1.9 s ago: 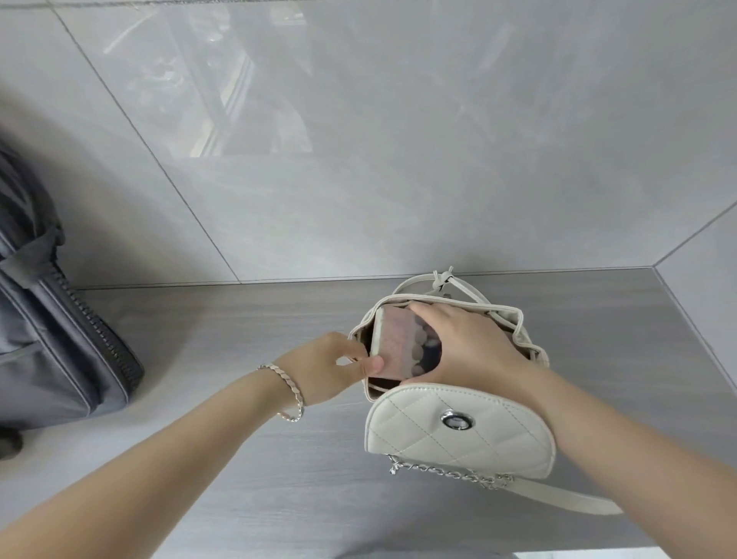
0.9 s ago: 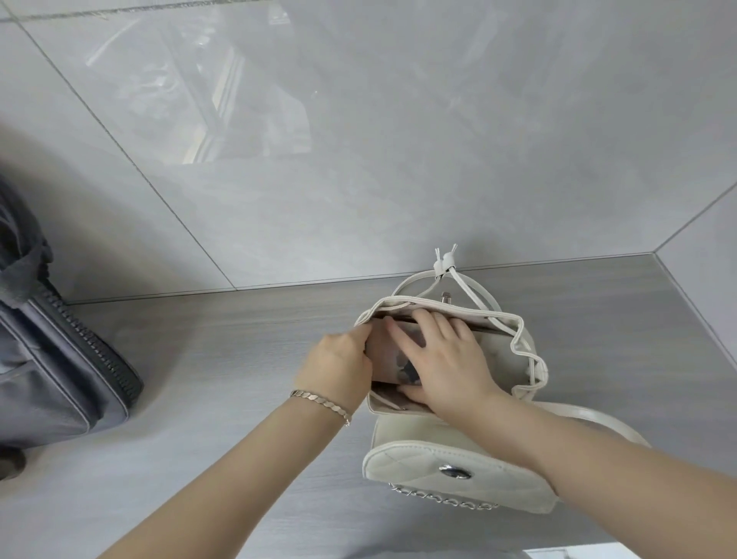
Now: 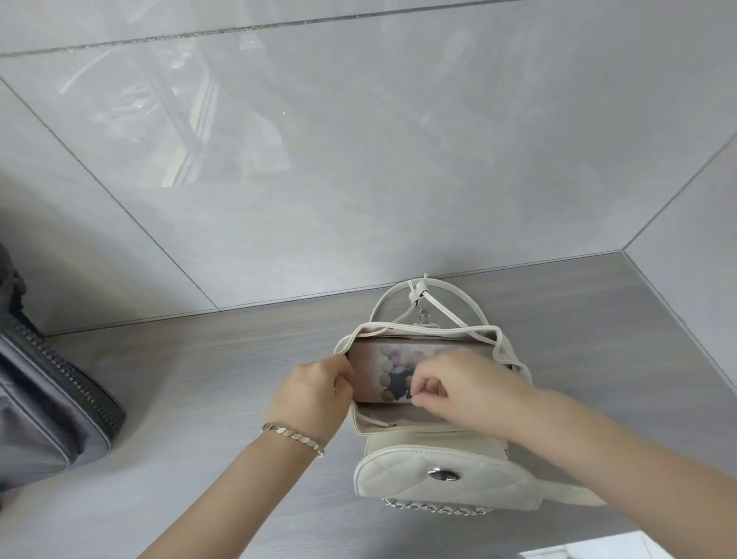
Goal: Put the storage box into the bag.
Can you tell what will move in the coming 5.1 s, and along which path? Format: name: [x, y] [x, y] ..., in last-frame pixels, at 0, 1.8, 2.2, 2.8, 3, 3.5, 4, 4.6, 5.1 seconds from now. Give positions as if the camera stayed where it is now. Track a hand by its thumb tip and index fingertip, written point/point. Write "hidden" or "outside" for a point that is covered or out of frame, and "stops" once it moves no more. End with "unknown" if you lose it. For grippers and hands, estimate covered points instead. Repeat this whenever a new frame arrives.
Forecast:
white quilted mini backpack: [438, 415] [415, 389] [414, 386] [409, 381] [412, 384] [412, 393] [411, 392] [408, 387] [406, 384]
right hand: [414, 392]/[413, 395] [397, 441]/[403, 444] [415, 415]/[420, 451] [426, 427]/[423, 453] [443, 425]/[430, 440] [430, 423]/[427, 449] [405, 413]/[393, 406] [427, 412]/[457, 428] [429, 424]/[418, 422]

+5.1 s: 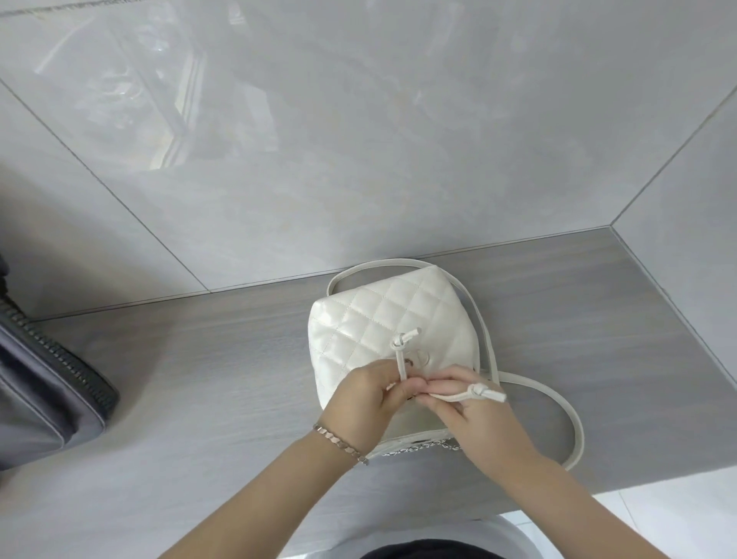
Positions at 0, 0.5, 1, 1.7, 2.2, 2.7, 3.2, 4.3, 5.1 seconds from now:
white quilted mini backpack: [395, 355] [393, 370] [390, 372] [390, 363] [393, 359] [395, 358] [394, 360] [392, 360] [575, 305]
left hand: [420, 379]/[424, 384] [369, 364]/[374, 387] [398, 389]/[395, 355] [390, 356]/[390, 374] [408, 366]/[385, 383] [408, 356]/[382, 372] [404, 361]/[381, 374] [380, 387]/[348, 371] [587, 319]/[504, 310]
right hand: [417, 393]/[407, 391] [402, 385]/[395, 386] [395, 375]/[416, 373] [392, 385]/[414, 401] [408, 375]/[410, 379] [414, 368]/[415, 355] [403, 377]/[408, 393] [431, 365]/[451, 345] [627, 313]/[621, 309]

